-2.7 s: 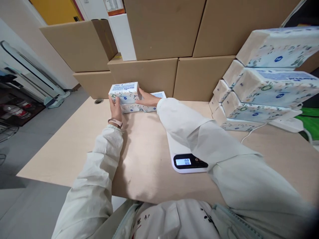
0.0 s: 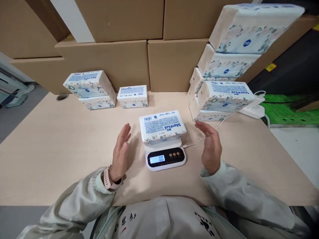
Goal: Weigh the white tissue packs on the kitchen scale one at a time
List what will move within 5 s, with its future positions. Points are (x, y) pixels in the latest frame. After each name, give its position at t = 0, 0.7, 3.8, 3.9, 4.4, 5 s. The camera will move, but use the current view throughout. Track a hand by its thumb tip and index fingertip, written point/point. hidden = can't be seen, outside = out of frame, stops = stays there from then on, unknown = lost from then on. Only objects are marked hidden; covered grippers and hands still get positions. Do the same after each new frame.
white tissue pack: (225, 96) (225, 96) (190, 102) (173, 115) (162, 123) (162, 123)
left hand: (128, 142)/(127, 125) (123, 146)/(123, 142) unknown
right hand: (205, 137)/(198, 122) (212, 139)/(197, 136) (220, 119)/(217, 100) (198, 126)/(194, 108) (210, 132)/(204, 121) (206, 133)/(202, 128)

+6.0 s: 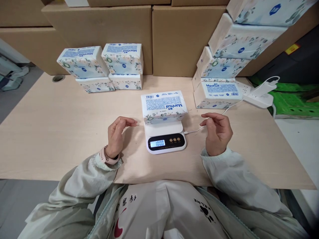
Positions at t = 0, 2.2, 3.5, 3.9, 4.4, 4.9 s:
white tissue pack: (217, 94) (216, 89) (161, 111) stops
right hand: (208, 118)/(206, 116) (243, 90)/(240, 79) (206, 114)/(210, 102) (205, 113)/(206, 104) (202, 113)/(201, 107) (203, 113)/(200, 108)

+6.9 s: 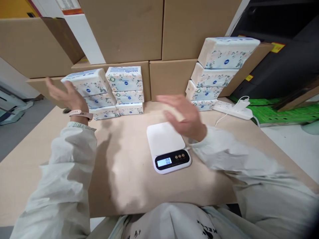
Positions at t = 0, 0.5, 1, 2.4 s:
white tissue pack: (228, 53) (230, 53) (185, 89) (167, 130)
left hand: (71, 82)/(53, 73) (210, 37)/(210, 41) unknown

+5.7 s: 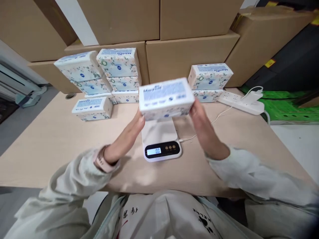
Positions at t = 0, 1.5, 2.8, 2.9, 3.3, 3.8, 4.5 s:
white tissue pack: (166, 99) (156, 122) (156, 122) (156, 122) (156, 122) (154, 120) (123, 104)
right hand: (193, 107)/(186, 87) (202, 127)/(190, 123) (204, 127)/(191, 123) (205, 127)/(191, 124) (204, 126)/(191, 125) (164, 128)/(166, 108) (133, 110)/(130, 100)

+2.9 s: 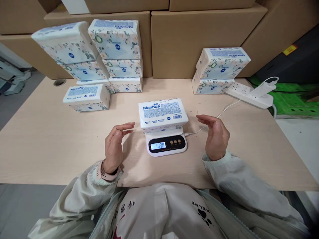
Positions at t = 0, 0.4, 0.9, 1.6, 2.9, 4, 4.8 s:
white tissue pack: (162, 115) (162, 115) (161, 113) (122, 93) stops
white tissue pack: (223, 63) (223, 63) (223, 63) (223, 63) (197, 81) (163, 112) (163, 112)
left hand: (120, 128)/(131, 127) (122, 128)/(130, 127) (149, 131)/(139, 104) (113, 100)/(99, 88) (177, 90)/(189, 82) (122, 124)/(131, 121) (123, 125)/(134, 123)
right hand: (217, 121)/(200, 117) (217, 120)/(200, 119) (172, 123)/(173, 99) (134, 101)/(130, 89) (229, 97)/(210, 76) (223, 120)/(208, 116) (219, 121)/(203, 118)

